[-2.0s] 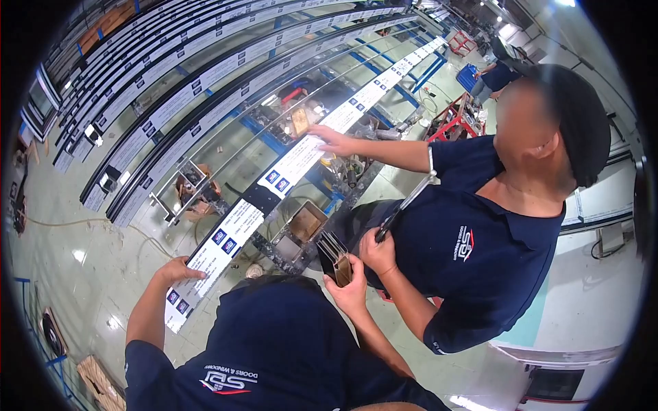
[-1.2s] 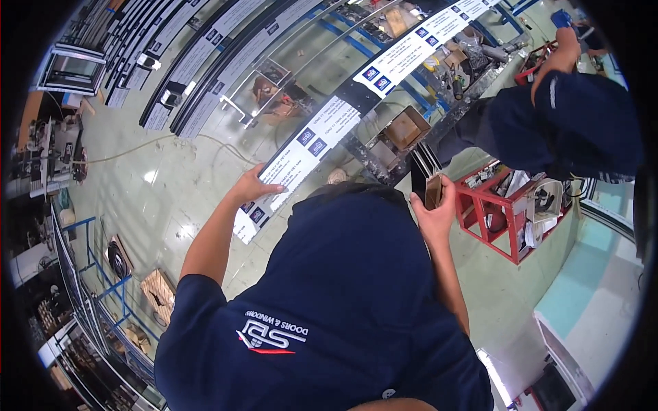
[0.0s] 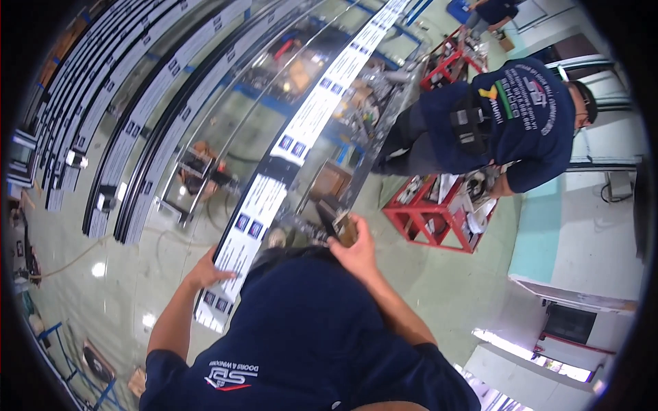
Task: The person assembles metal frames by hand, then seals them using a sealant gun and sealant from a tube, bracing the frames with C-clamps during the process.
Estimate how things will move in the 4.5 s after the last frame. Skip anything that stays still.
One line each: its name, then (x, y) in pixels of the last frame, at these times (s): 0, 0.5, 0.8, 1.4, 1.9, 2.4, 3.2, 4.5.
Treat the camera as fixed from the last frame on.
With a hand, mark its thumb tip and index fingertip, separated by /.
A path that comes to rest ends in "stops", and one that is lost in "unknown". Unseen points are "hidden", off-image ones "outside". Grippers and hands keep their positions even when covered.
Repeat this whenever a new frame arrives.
long aluminium profile with white printed film: (294, 146) (299, 136) (303, 128) (298, 132) (293, 127) (300, 130) (301, 133) (294, 148)
short hollow aluminium profile section: (337, 224) (336, 219) (332, 218) (327, 216) (323, 210) (322, 214) (327, 217) (354, 220)
left hand: (235, 277)/(227, 249) (236, 275)/(232, 252) (234, 273)/(236, 255) (231, 272)/(232, 255) (224, 269)/(224, 251) (231, 272)/(231, 254) (235, 273)/(235, 255) (238, 275)/(213, 254)
right hand: (330, 239)/(349, 216) (330, 238)/(348, 218) (327, 235)/(345, 214) (321, 235)/(339, 212) (317, 230)/(336, 207) (318, 233)/(336, 211) (322, 236)/(338, 214) (347, 239)/(362, 217)

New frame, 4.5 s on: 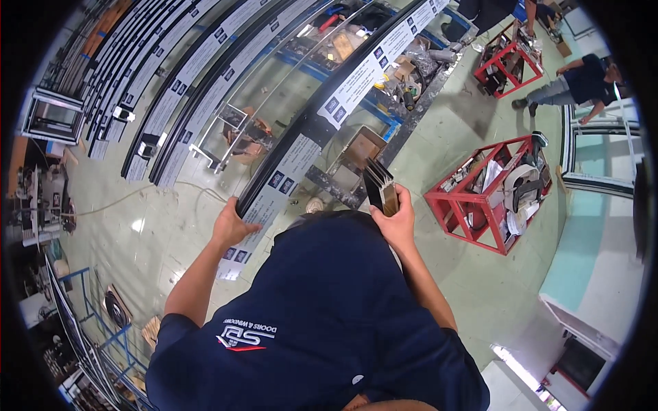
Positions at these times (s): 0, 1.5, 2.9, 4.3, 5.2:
long aluminium profile with white printed film: (331, 111) (349, 118) (348, 109) stops
short hollow aluminium profile section: (381, 187) (384, 174) (352, 156) (321, 173) (309, 125)
left hand: (259, 227)/(239, 204) (277, 235)/(265, 215) (275, 200)/(265, 203) (238, 155)/(293, 131) (312, 128)/(302, 128)
right hand: (371, 206)/(390, 186) (376, 195)/(391, 175) (365, 174)/(368, 145) (357, 172)/(351, 164) (327, 150)/(334, 123)

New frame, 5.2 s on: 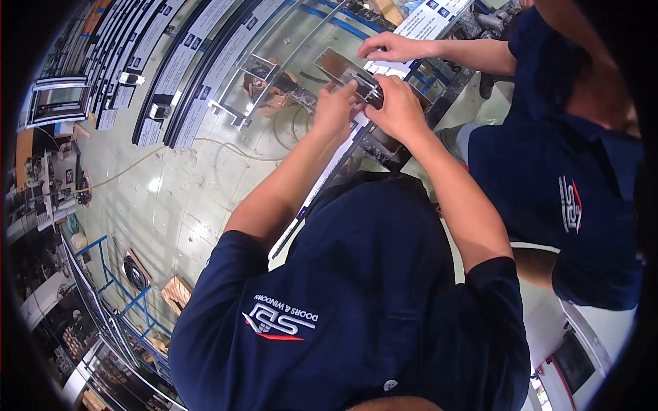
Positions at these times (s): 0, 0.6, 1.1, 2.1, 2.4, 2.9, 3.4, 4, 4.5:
short hollow aluminium profile section: (350, 77) (351, 81) (353, 80) (358, 86) stops
left hand: (354, 80)/(340, 79) (321, 66)/(326, 63) (323, 62)/(326, 60) (327, 75)/(331, 68) (331, 82)/(339, 78) (333, 81)/(340, 78) (337, 80)/(342, 72) (336, 82)/(339, 75) (341, 87)/(342, 79)
right hand: (370, 105)/(379, 77) (368, 106)/(376, 79) (370, 104)/(379, 77) (379, 118)/(391, 90) (383, 122)/(392, 92) (385, 123)/(393, 95) (384, 122)/(394, 96) (385, 123)/(393, 95) (387, 128)/(398, 98)

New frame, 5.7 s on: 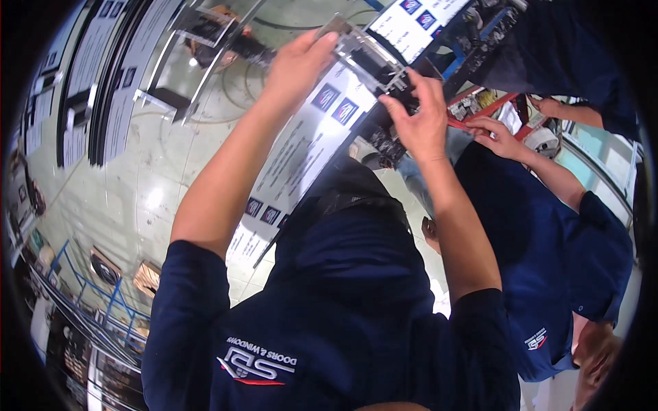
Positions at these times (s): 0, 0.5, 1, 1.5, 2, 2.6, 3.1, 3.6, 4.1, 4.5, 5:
short hollow aluminium profile section: (368, 60) (379, 47) (371, 43) (371, 43) (371, 43) (368, 54) (368, 56) (370, 57) (371, 60) (349, 62) (367, 69)
left hand: (335, 37)/(337, 38) (320, 134)/(283, 100) (366, 103)/(373, 54) (364, 99)/(378, 47) (368, 115)/(378, 62) (347, 45)/(321, 28) (345, 38)/(339, 34) (346, 35)/(335, 36) (342, 36)/(329, 37) (354, 35)/(340, 37) (351, 41)/(337, 42)
right hand: (383, 101)/(407, 74) (389, 84)/(412, 56) (391, 221)/(395, 197) (402, 234)/(404, 226) (399, 220)/(403, 211) (399, 232)/(405, 220) (394, 231)/(400, 221) (394, 225)/(401, 213) (390, 231)/(398, 217) (393, 224)/(398, 212) (397, 220)/(393, 209)

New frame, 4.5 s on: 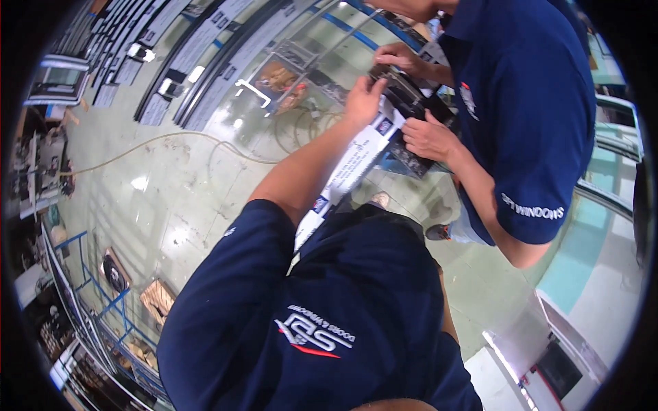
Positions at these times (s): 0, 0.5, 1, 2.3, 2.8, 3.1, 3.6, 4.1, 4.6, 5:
long aluminium profile with white printed film: (375, 134) (375, 134) (375, 134) (383, 125) (371, 130) (371, 123) (374, 122) stops
left hand: (402, 81)/(392, 84) (399, 85)/(390, 87) (397, 84)/(386, 89) (350, 165)/(335, 136) (347, 213)/(329, 168) (340, 211)/(326, 166) unknown
right hand: (421, 268)/(426, 259) (424, 266)/(422, 256) (421, 266)/(420, 257) (419, 191)/(421, 166) (401, 119)/(406, 90) (393, 131)/(398, 106) (376, 185)/(373, 168) (374, 191)/(369, 176) stops

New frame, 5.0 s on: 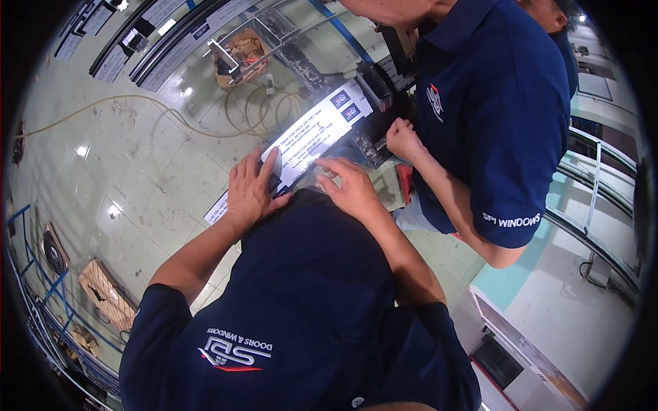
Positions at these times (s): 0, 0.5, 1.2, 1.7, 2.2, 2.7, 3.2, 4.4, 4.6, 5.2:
long aluminium profile with white printed film: (345, 106) (357, 96) (372, 85) (373, 82) (377, 81) (382, 78) (385, 77) (383, 75) (382, 77) (378, 79)
right hand: (321, 178)/(320, 162) (359, 134)/(357, 130) (381, 110)/(377, 112) (379, 110)/(377, 113) (377, 114)/(372, 116) (358, 105)/(356, 106) (323, 146)/(335, 144) (305, 147)/(307, 147) (309, 145)/(304, 150) (315, 169)/(312, 171)

